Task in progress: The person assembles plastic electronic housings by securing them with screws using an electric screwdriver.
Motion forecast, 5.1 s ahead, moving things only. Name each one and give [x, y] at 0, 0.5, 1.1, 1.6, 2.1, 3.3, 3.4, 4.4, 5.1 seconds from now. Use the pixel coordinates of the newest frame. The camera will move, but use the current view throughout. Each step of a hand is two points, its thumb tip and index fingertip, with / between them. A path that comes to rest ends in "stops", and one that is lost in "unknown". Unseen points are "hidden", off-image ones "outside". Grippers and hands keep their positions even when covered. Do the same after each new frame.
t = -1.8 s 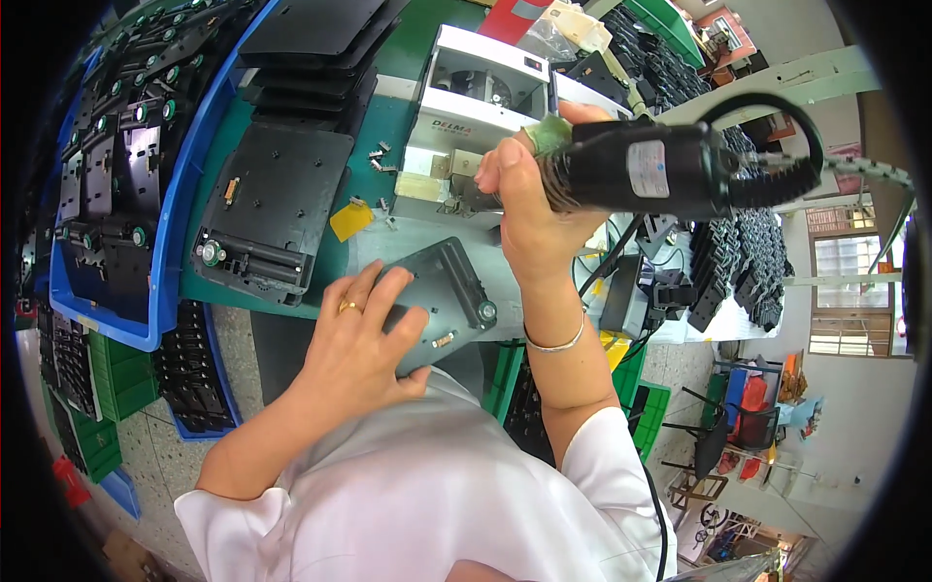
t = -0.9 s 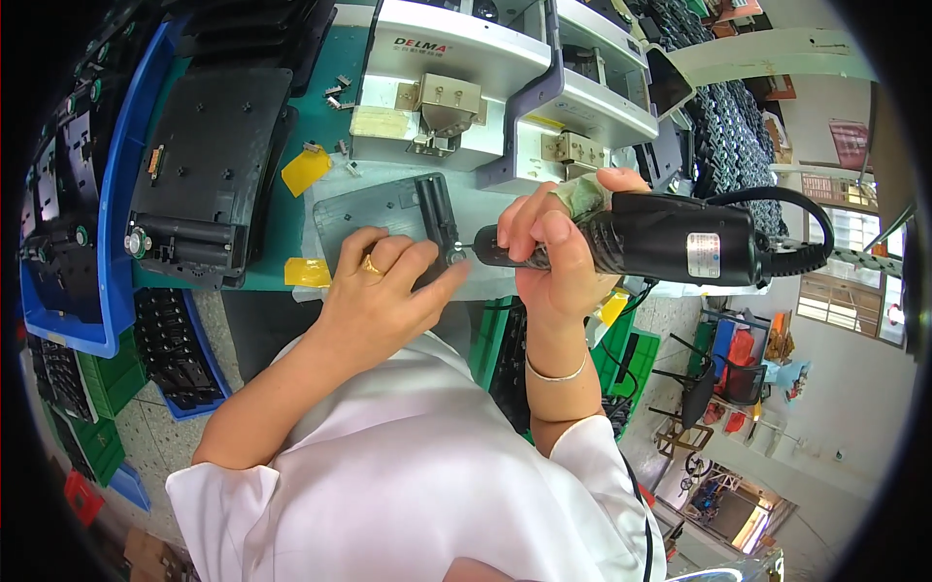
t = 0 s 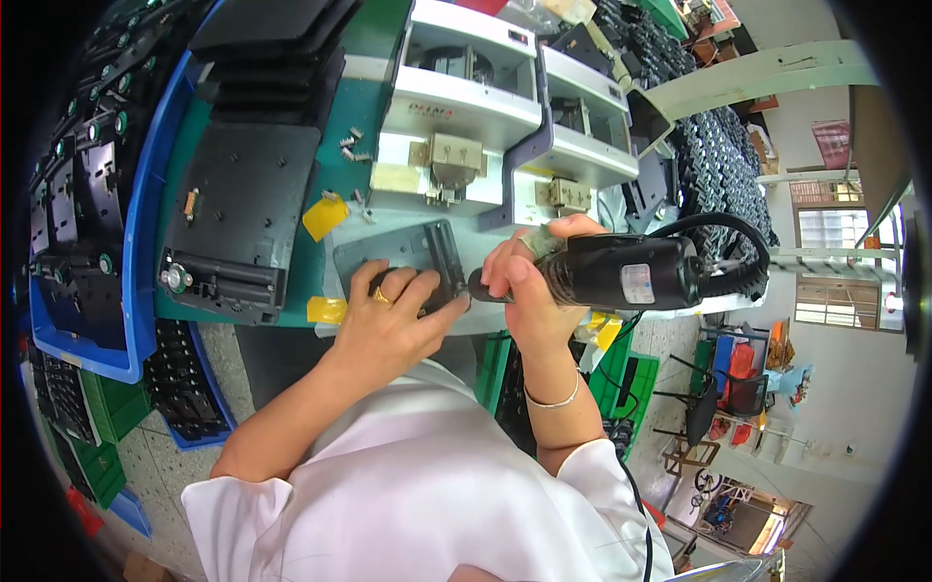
black electric screwdriver: [597, 274] [641, 213] [598, 98] [636, 296] [614, 311] [705, 292] [704, 289] [634, 307] [563, 309]
left hand: [433, 329]/[458, 304] [435, 329]/[459, 305] [436, 334]/[460, 307] [430, 328]/[454, 301] [429, 330]/[455, 302] [423, 332]/[451, 301] [422, 332]/[450, 301] [400, 340]/[411, 313] [403, 337]/[414, 312]
right hand: [518, 255]/[567, 224] [565, 158]/[630, 124] [459, 114]/[500, 56] [562, 297]/[606, 233] [528, 302]/[583, 249] [673, 242]/[720, 231] [670, 239]/[717, 227] [567, 302]/[608, 243] [457, 297]/[509, 253]

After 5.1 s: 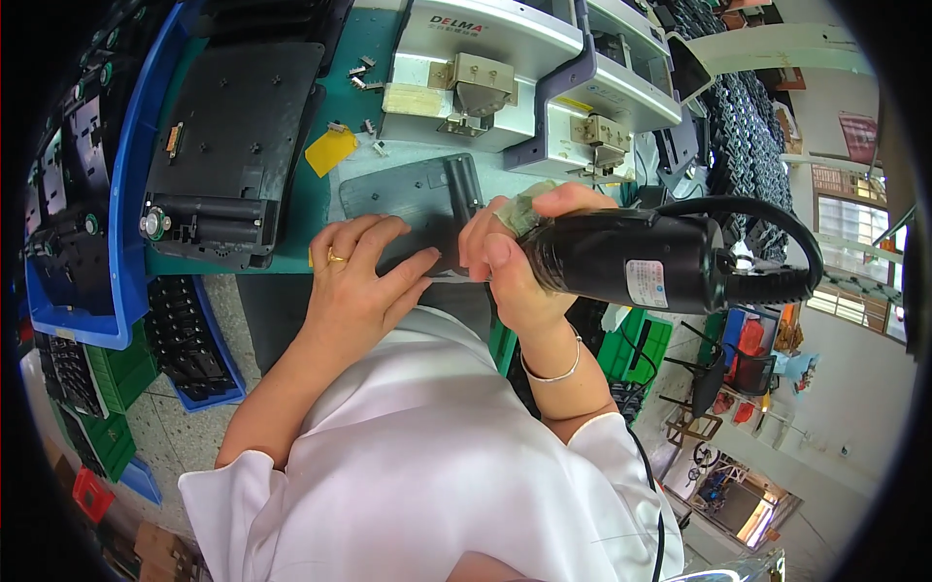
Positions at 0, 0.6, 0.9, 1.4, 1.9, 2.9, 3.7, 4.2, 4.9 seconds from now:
black electric screwdriver: [604, 258] [698, 299] [752, 256] [748, 241] [757, 216] [752, 248] [697, 284] [620, 276] [581, 265]
left hand: [417, 284]/[429, 257] [420, 285]/[424, 257] [419, 284]/[420, 256] [419, 283]/[420, 256] [418, 280]/[414, 252] [419, 283]/[414, 255] [460, 263]/[454, 248] [425, 285]/[417, 248] [419, 282]/[412, 254]
right hand: [482, 237]/[544, 189] [642, 261]/[697, 232] [729, 195]/[770, 193] [714, 183]/[754, 175] [707, 168]/[748, 148] [723, 187]/[769, 184] [660, 269]/[701, 192] [502, 258]/[574, 196] [467, 246]/[531, 197]

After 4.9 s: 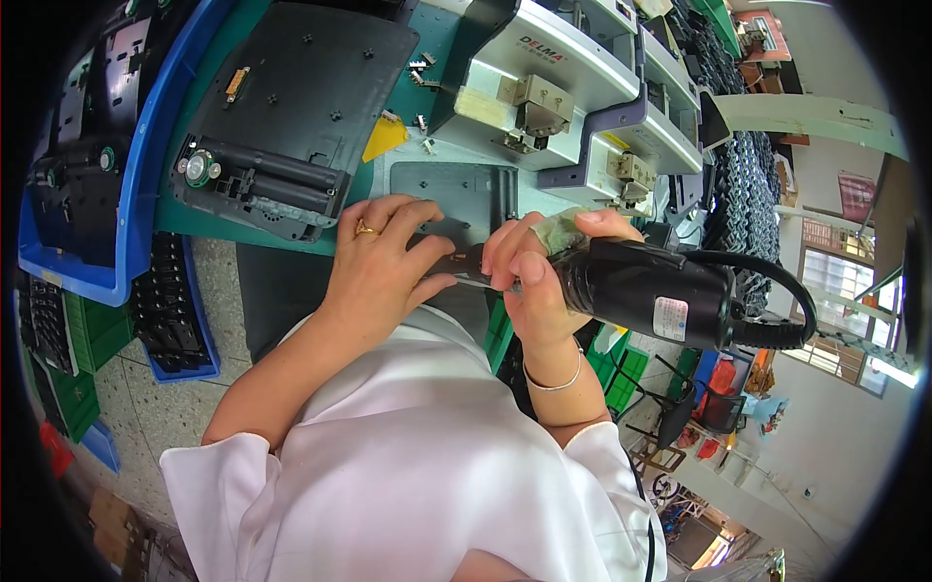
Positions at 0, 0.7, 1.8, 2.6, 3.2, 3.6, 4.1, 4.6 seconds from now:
black electric screwdriver: [619, 284] [617, 305] [642, 119] [634, 178] [645, 199] [661, 253] [630, 251] [627, 179]
black plastic housing with roller: [451, 223] [445, 218] [410, 210] [243, 89] stops
flat dark grey cover plate: hidden hidden hidden hidden [386, 307] [386, 319] [231, 287] [515, 8]
left hand: [439, 282]/[440, 254] [439, 276]/[432, 214] outside/[314, 99] [478, 310]/[473, 283] [351, 339]/[385, 310] [384, 345]/[394, 321] [387, 93]/[484, 1] unknown
right hand: [519, 253]/[582, 218] [547, 263]/[609, 252] [531, 103]/[576, 34] [572, 144]/[613, 116] [601, 161]/[637, 134] [624, 223]/[654, 196] [548, 319]/[547, 111] [537, 141]/[586, 76]

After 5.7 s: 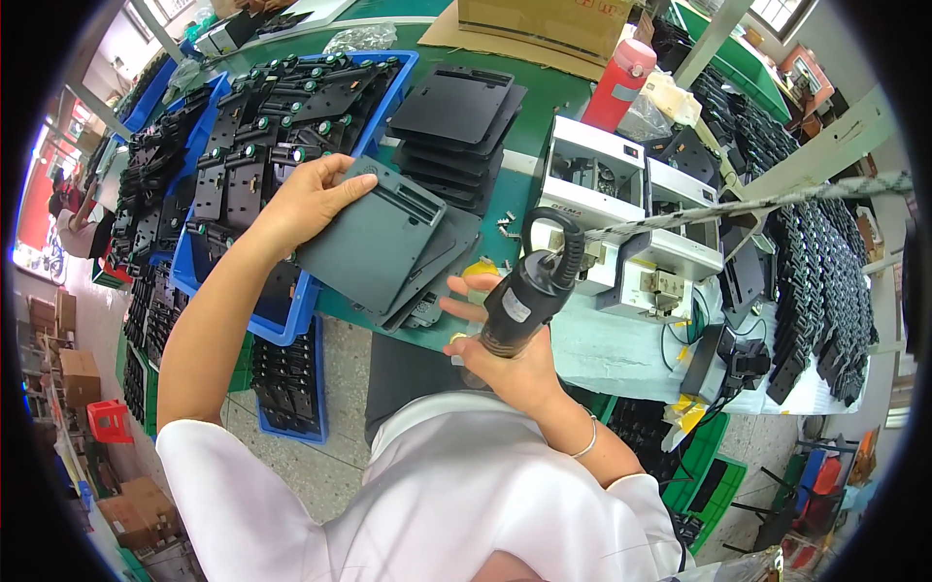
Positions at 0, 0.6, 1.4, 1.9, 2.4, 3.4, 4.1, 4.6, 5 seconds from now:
black electric screwdriver: [518, 306] [530, 279] [611, 304] [629, 324] [654, 325] [682, 317] [721, 283] [699, 258] [666, 211]
flat dark grey cover plate: [374, 236] [412, 235] [402, 237] stops
black plastic housing with roller: hidden hidden hidden hidden hidden [170, 229] [521, 381] [533, 348] [525, 334]
left hand: [375, 179]/[372, 176] [380, 195]/[362, 178] [311, 206]/[267, 168] [365, 107]/[315, 76] [366, 106]/[322, 67] [186, 234]/[142, 220] [497, 436]/[492, 391] [507, 394]/[522, 355] [497, 380]/[510, 346]
right hand: [462, 347]/[472, 277] [470, 310]/[486, 237] [550, 310]/[573, 261] [568, 324]/[596, 283] [598, 324]/[624, 290] [636, 311]/[657, 269] [671, 250]/[713, 208] [637, 232]/[678, 199] [571, 218]/[597, 188]

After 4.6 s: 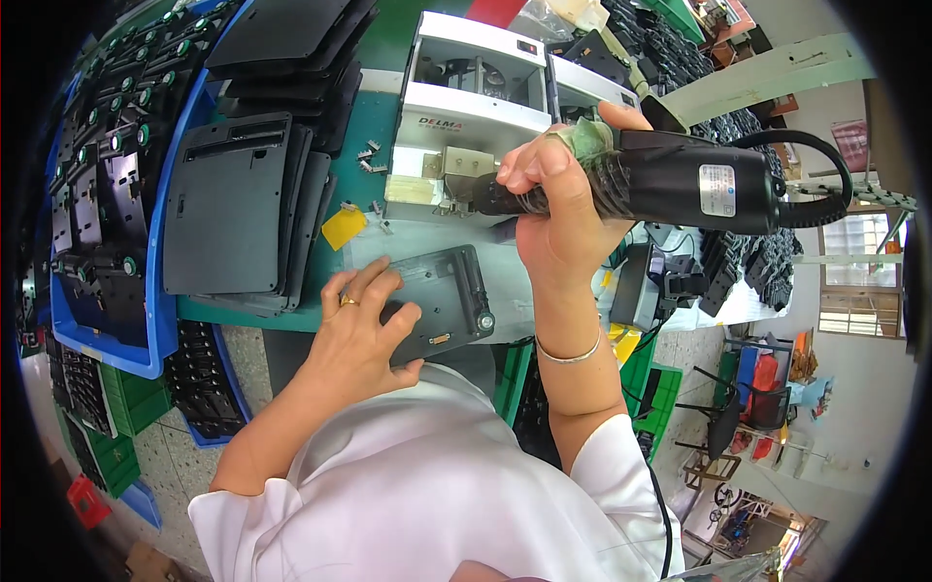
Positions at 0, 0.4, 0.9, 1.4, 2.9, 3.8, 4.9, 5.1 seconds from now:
black electric screwdriver: [641, 178] [593, 112] [614, 124] [614, 269] [638, 225] [624, 155] [624, 337] [631, 344]
black plastic housing with roller: [427, 303] [414, 289] [411, 281] [411, 281] hidden [412, 280] stops
left hand: [411, 362]/[416, 317] [394, 349]/[399, 308] [413, 344]/[425, 322] [448, 338]/[466, 319] unknown
right hand: [549, 144]/[604, 99] [447, 132]/[484, 87] [477, 118]/[532, 71] [528, 257]/[581, 197] [550, 167]/[635, 137] [491, 153]/[556, 89] [566, 328]/[628, 271] [570, 337]/[637, 267]

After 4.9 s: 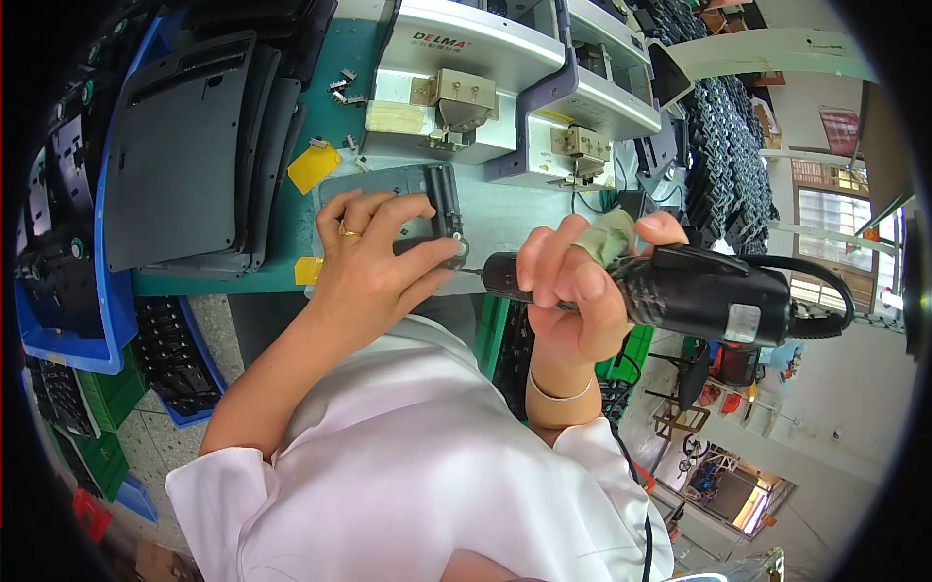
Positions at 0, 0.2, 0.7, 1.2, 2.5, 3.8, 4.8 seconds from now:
black electric screwdriver: [655, 291] [668, 300] [657, 305] [650, 276] [618, 268] [729, 244] [690, 274]
left hand: [436, 278]/[451, 251] [440, 281]/[447, 262] [450, 294]/[456, 274] [442, 287]/[454, 252] [435, 283]/[450, 253] [430, 279]/[448, 252] [458, 262]/[454, 249]
right hand: [596, 280]/[653, 219] [608, 291]/[667, 215] [579, 298]/[646, 228] [562, 258]/[624, 215] [509, 240]/[592, 188] [687, 185]/[734, 173] [673, 252]/[718, 199]

